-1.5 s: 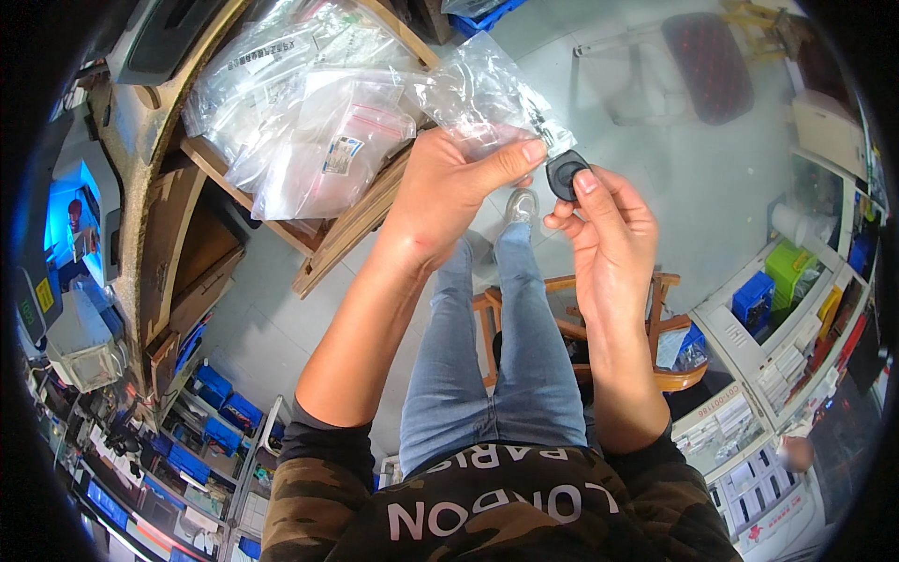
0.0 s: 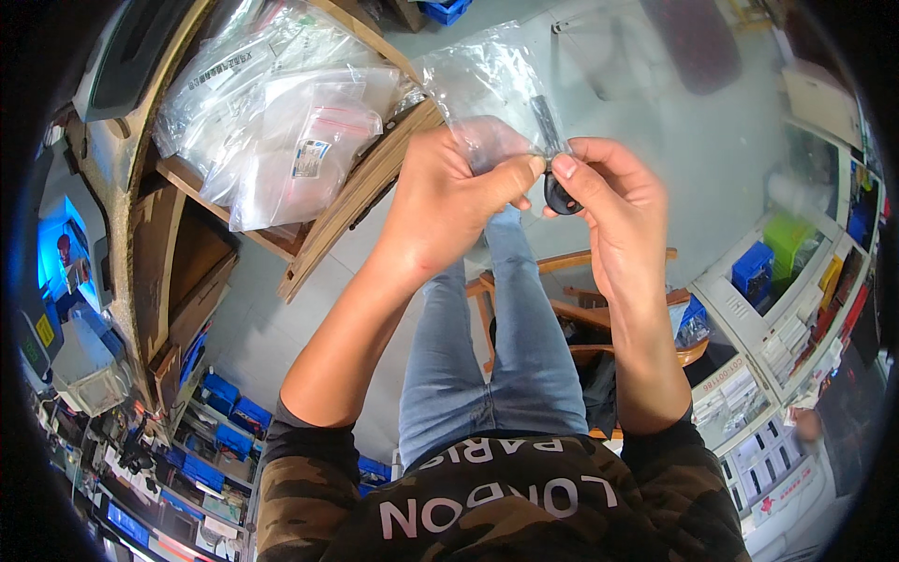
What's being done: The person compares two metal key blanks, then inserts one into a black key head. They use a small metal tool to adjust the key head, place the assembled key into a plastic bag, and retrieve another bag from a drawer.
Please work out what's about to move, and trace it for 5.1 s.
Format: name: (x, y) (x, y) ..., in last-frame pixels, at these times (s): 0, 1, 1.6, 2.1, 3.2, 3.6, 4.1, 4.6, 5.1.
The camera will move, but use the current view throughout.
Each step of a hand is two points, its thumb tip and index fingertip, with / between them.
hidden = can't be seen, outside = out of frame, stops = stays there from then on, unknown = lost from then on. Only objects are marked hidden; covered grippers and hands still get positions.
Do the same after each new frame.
key with black head: (558, 176) (607, 196) (548, 223) (536, 223) (568, 227) (565, 256) (595, 229) (612, 236) (624, 222)
clear plastic bag: (492, 96) (563, 99) (515, 130) (522, 132) (560, 176) (559, 209) (589, 185) (612, 194) (630, 179)
left hand: (534, 165)/(531, 174) (535, 173)/(534, 180) (518, 178)/(517, 177) (531, 187)/(527, 155) (520, 206)/(551, 170) (521, 237)/(551, 206) (340, 122)/(364, 104) (317, 129)/(319, 103) (332, 144)/(354, 123)
right hand: (566, 157)/(555, 151) (621, 166)/(606, 155) (557, 203)/(540, 194) (538, 206)/(532, 190) (570, 203)/(563, 197) (559, 236)/(558, 231) (590, 205)/(588, 198) (610, 213)/(606, 207) (629, 205)/(623, 193)

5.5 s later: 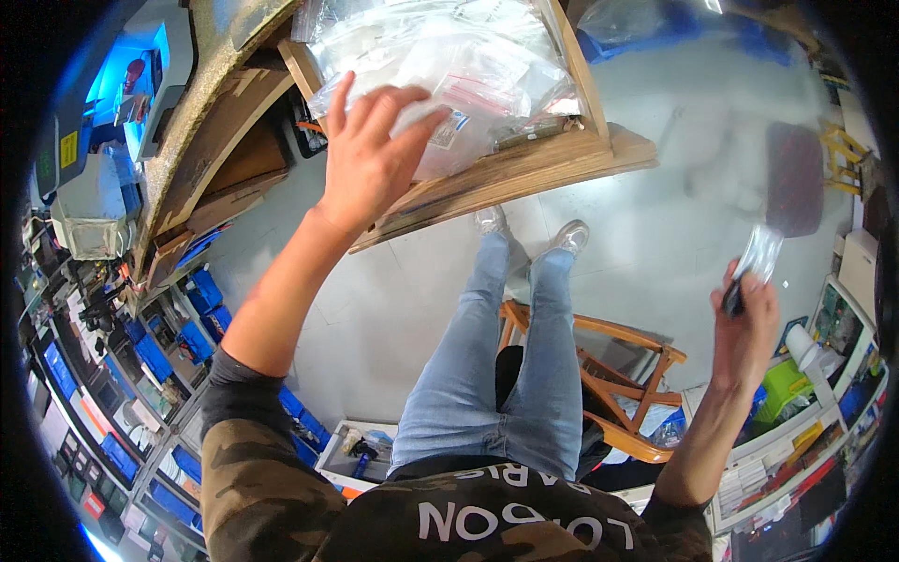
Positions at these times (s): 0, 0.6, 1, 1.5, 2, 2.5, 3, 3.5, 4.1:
key with black head: (735, 295) (840, 295) (772, 403) (783, 439) (777, 432) (772, 434) (777, 395) (748, 383) (733, 380)
clear plastic bag: (760, 254) (867, 254) (810, 369) (828, 407) (817, 398) (810, 403) (811, 357) (784, 338) (768, 332)
small empty clear plastic bag: hidden hidden hidden outside outside (416, 7) (423, 20) (389, 22) (383, 19)
left hand: (415, 132)/(442, 114) (376, 65)/(368, 53) (436, 90)/(431, 69) outside (441, 7)/(413, 11) outside (397, 36)/(393, 48) (358, 44)/(350, 48) (367, 55)/(327, 23)
right hand: (751, 277)/(743, 263) (862, 280)/(852, 260) (799, 394)/(794, 376) (810, 432)/(808, 417) (800, 422)/(800, 406) (794, 423)/(794, 412) (800, 379)/(796, 359) (771, 362)/(769, 340) (752, 359)/(751, 338)

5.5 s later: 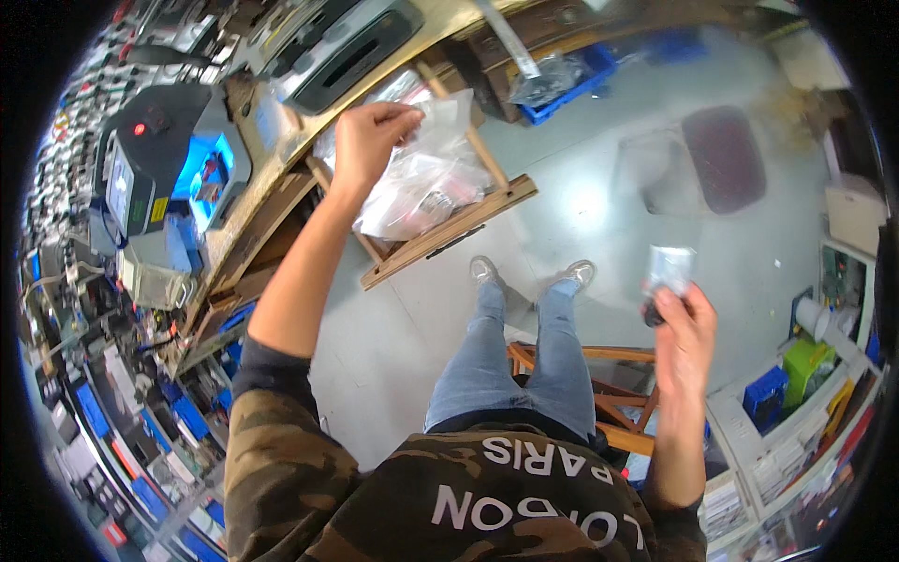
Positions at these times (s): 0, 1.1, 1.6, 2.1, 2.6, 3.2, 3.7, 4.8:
key with black head: (655, 309) (705, 361) (778, 365) (844, 313) hidden hidden hidden hidden
clear plastic bag: (670, 271) (736, 324) (801, 337) (855, 289) hidden hidden hidden hidden
clear plastic bag with white label: (438, 124) (716, 272) (806, 291) (863, 247) hidden hidden hidden hidden
left hand: (419, 115)/(415, 117) (714, 313)/(706, 292) (791, 331)/(789, 321) (848, 293)/(852, 279) unknown
right hand: (659, 289)/(657, 275) (728, 341)/(726, 323) (793, 348)/(789, 345) (852, 302)/(846, 303) unknown

